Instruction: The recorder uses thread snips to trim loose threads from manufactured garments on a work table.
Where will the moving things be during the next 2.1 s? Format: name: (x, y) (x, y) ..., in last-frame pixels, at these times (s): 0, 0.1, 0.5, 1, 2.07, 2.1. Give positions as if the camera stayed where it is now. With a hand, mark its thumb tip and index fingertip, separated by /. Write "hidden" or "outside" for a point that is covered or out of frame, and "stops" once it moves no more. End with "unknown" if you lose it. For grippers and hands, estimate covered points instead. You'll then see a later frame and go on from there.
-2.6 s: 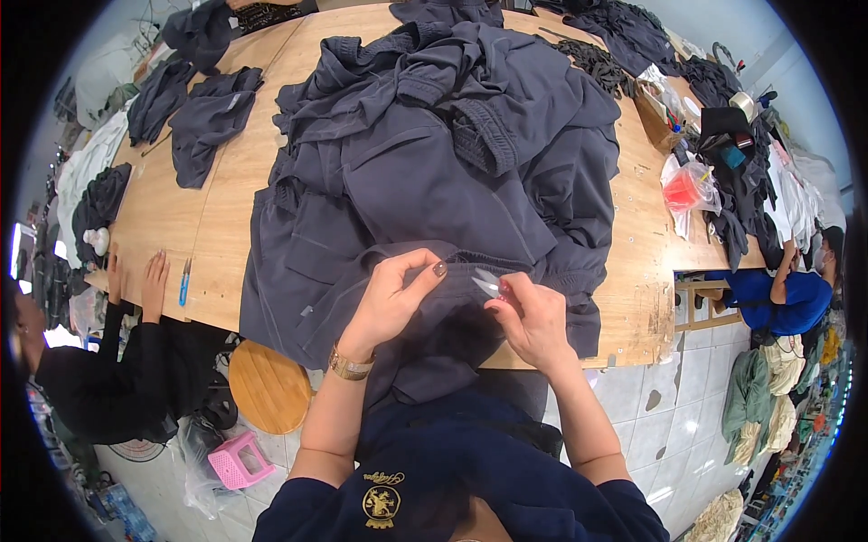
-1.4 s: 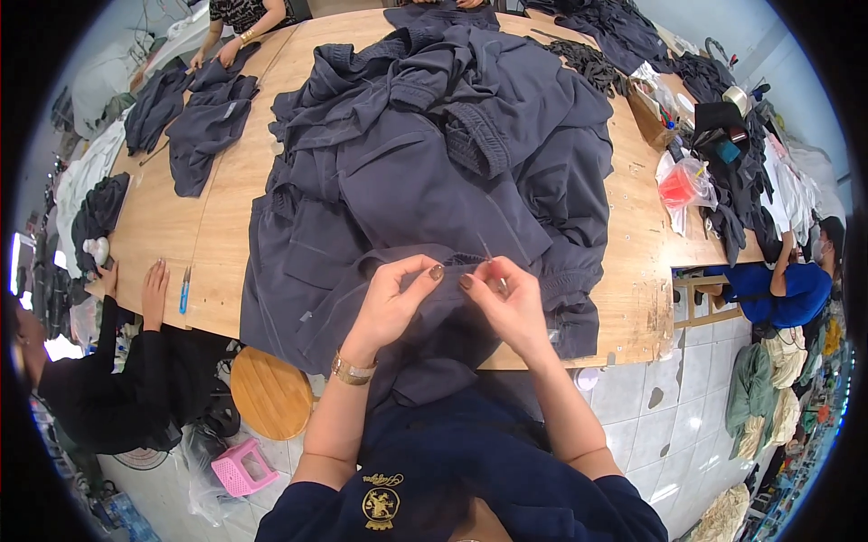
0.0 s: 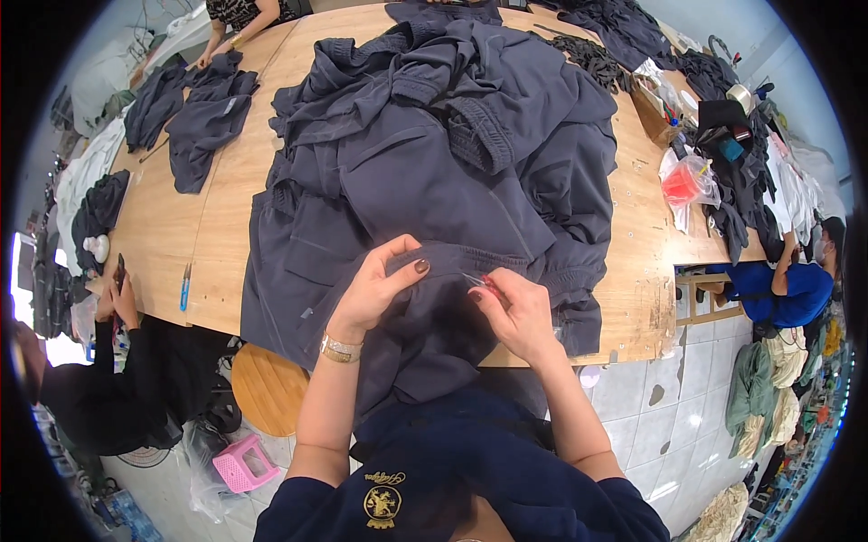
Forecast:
red-handled thread snips: (483, 285) (483, 284) (480, 286) (500, 257) (486, 281) (495, 272)
dark gray elastic-waist shorts: (431, 312) (431, 311) (432, 313) (430, 313) (407, 322) (406, 313)
left hand: (429, 265)/(421, 265) (429, 266)/(422, 263) (433, 273)/(431, 261) (435, 278)/(433, 266) (406, 364)/(413, 398) (403, 361)/(410, 396)
right hand: (475, 290)/(495, 292) (470, 293)/(492, 293) (466, 300)/(493, 291) (478, 273)/(505, 256) (477, 295)/(490, 277) (480, 288)/(494, 270)

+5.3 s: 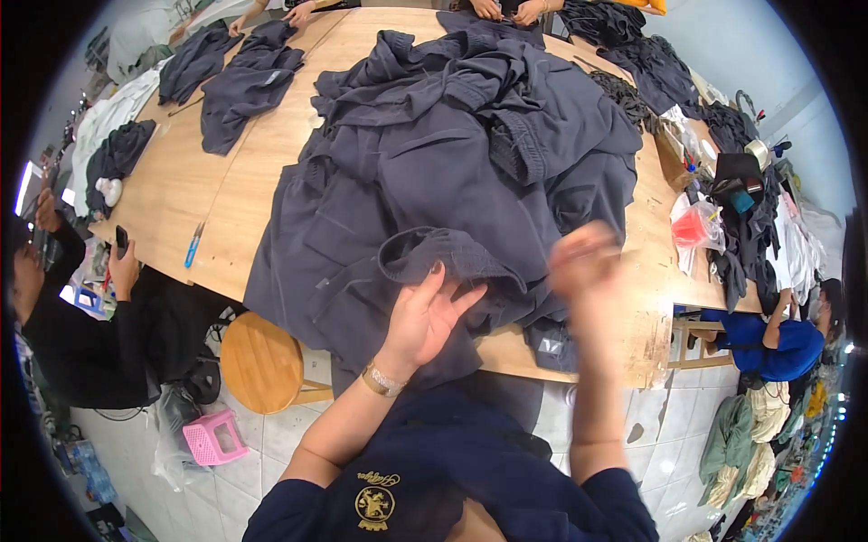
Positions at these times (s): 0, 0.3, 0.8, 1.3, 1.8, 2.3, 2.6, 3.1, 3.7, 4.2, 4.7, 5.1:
red-handled thread snips: (586, 255) (504, 290) (522, 306) (526, 277) (506, 286) (504, 288) (502, 286) (502, 286) (506, 284) (504, 283) (512, 275) (538, 284)
dark gray elastic-waist shorts: (404, 295) (430, 286) (425, 286) (414, 283) stops
left hand: (446, 263)/(467, 250) (477, 295)/(495, 277) (466, 282)/(479, 265) (454, 268)/(469, 260) (450, 271)/(462, 262) (454, 273)/(466, 265) (457, 279)/(467, 266) (463, 281)/(473, 272) (470, 288)/(476, 277) (469, 287)/(477, 278) (476, 294)/(482, 281) (468, 281)/(480, 264)
right hand: (586, 267)/(583, 269) (490, 281)/(501, 283) (498, 299)/(503, 296) (514, 295)/(524, 279) (491, 298)/(515, 284) (493, 301)/(518, 295) (492, 299)/(518, 291) (495, 299)/(519, 292) (502, 299)/(531, 293) (500, 297)/(524, 289) (498, 288)/(503, 281) (509, 295)/(508, 289)

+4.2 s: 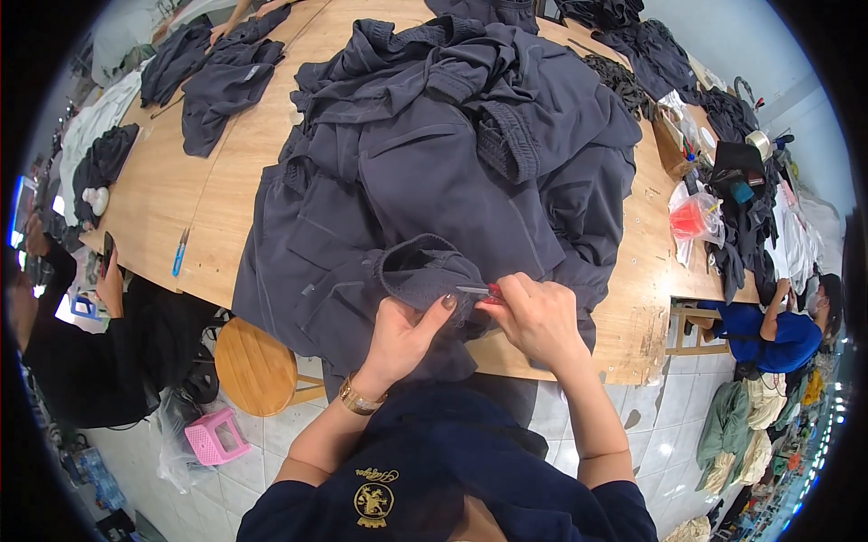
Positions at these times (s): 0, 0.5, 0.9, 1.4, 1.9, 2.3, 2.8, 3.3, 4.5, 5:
red-handled thread snips: (487, 291) (495, 283) (522, 292) (522, 292) (488, 284) (487, 283) (482, 285) (478, 271) (496, 277) (466, 288)
left hand: (450, 300)/(458, 289) (458, 304)/(464, 290) (449, 291)/(461, 272) (445, 289)/(462, 279) (441, 287)/(459, 283) (442, 290)/(459, 285) (441, 289)/(458, 285) (444, 292)/(462, 287) (422, 284)/(433, 270) (413, 290)/(425, 286)
right hand: (483, 306)/(508, 297) (480, 297)/(486, 290) (492, 305)/(491, 299) (481, 310)/(487, 298) (484, 297)/(507, 289) (487, 296)/(509, 286) (480, 299)/(501, 290) (462, 288)/(481, 275) (486, 289)/(498, 294) (451, 300)/(481, 296)

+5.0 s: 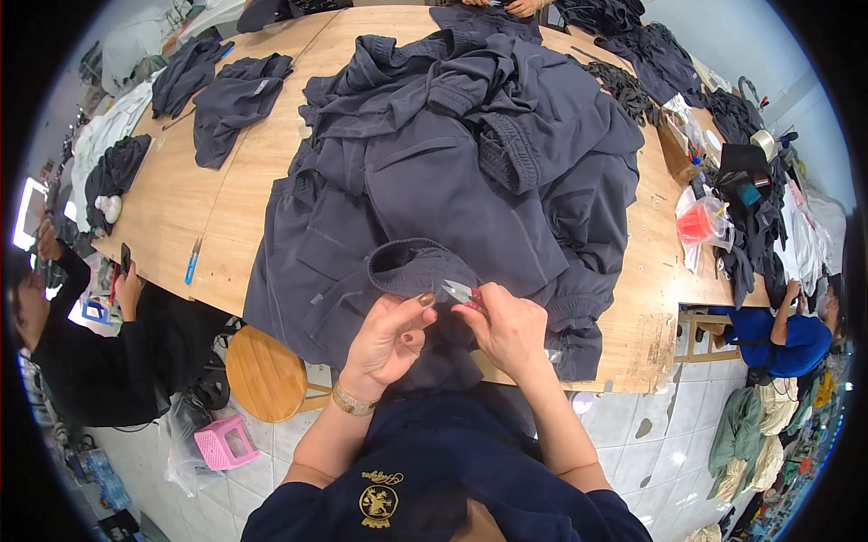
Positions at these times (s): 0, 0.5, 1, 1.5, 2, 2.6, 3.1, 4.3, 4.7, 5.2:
left hand: (417, 299)/(428, 295) (426, 302)/(434, 292) (435, 310)/(439, 287) (444, 314)/(449, 288) (420, 308)/(430, 291) (419, 311)/(428, 293) (433, 311)/(436, 287) (409, 312)/(417, 290) (412, 319)/(420, 288) unknown

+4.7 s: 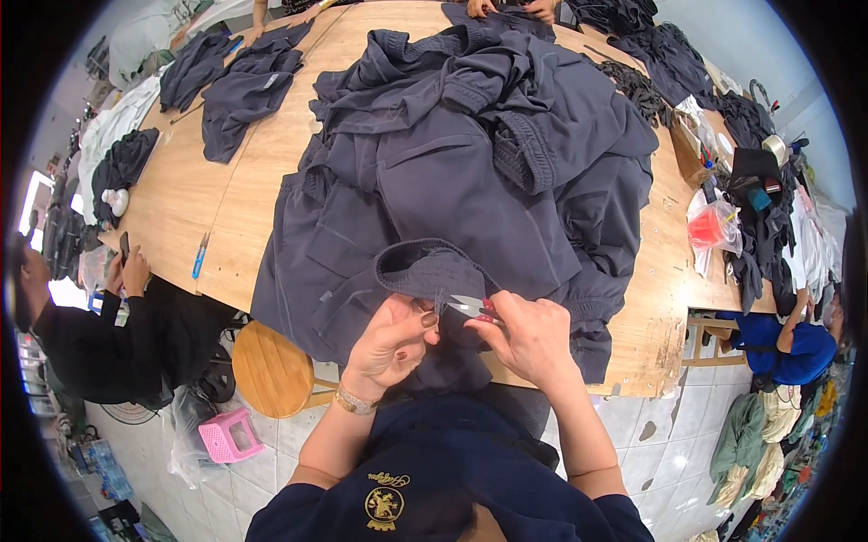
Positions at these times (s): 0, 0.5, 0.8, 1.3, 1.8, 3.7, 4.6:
red-handled thread snips: (479, 308) (476, 305) (474, 306) (462, 326) (499, 289) (491, 287) (488, 301)
right hand: (471, 326)/(499, 316) (468, 322)/(499, 313) (467, 321)/(498, 314) (472, 322)/(464, 292) (483, 291)/(480, 278) (477, 291)/(478, 295) (471, 312)/(497, 309)

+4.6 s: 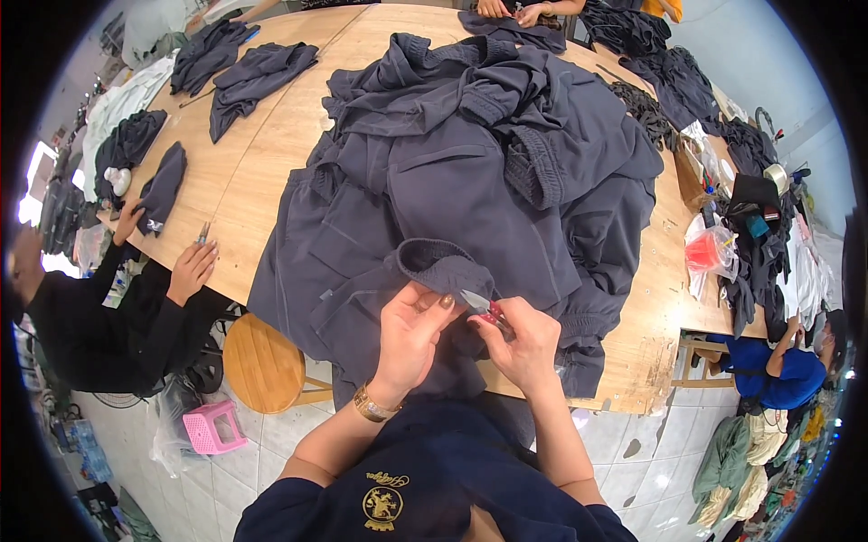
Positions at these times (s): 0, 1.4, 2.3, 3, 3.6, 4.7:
red-handled thread snips: (490, 310) (495, 301) (498, 302) (496, 302) (490, 306) (534, 194)
dark gray elastic-waist shorts: (396, 295) (396, 293) (393, 293) (394, 294) (392, 296) (411, 317)
left hand: (447, 300)/(451, 276) (438, 292)/(450, 278) (436, 290)/(449, 278) (439, 294)/(450, 281) (435, 295)/(446, 283) (400, 415)/(398, 403)
right hand: (473, 320)/(498, 319) (480, 309)/(503, 312) (484, 312)/(505, 312) (480, 311)/(506, 313) (475, 317)/(500, 319) (533, 201)/(532, 201)

